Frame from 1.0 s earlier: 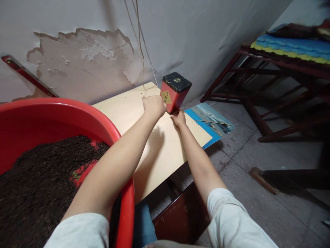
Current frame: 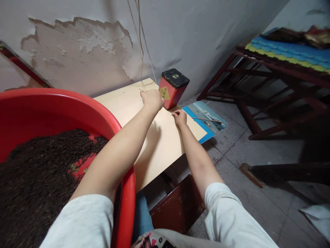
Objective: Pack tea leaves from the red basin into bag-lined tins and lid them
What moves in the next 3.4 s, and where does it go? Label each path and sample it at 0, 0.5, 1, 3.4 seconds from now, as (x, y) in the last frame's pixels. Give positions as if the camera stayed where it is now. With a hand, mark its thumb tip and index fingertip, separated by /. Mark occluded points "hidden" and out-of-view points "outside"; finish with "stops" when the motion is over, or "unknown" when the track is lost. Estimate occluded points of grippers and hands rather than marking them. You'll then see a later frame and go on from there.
right hand: (173, 113)/(173, 114) (173, 114)/(172, 113) (152, 131)/(152, 136) unknown

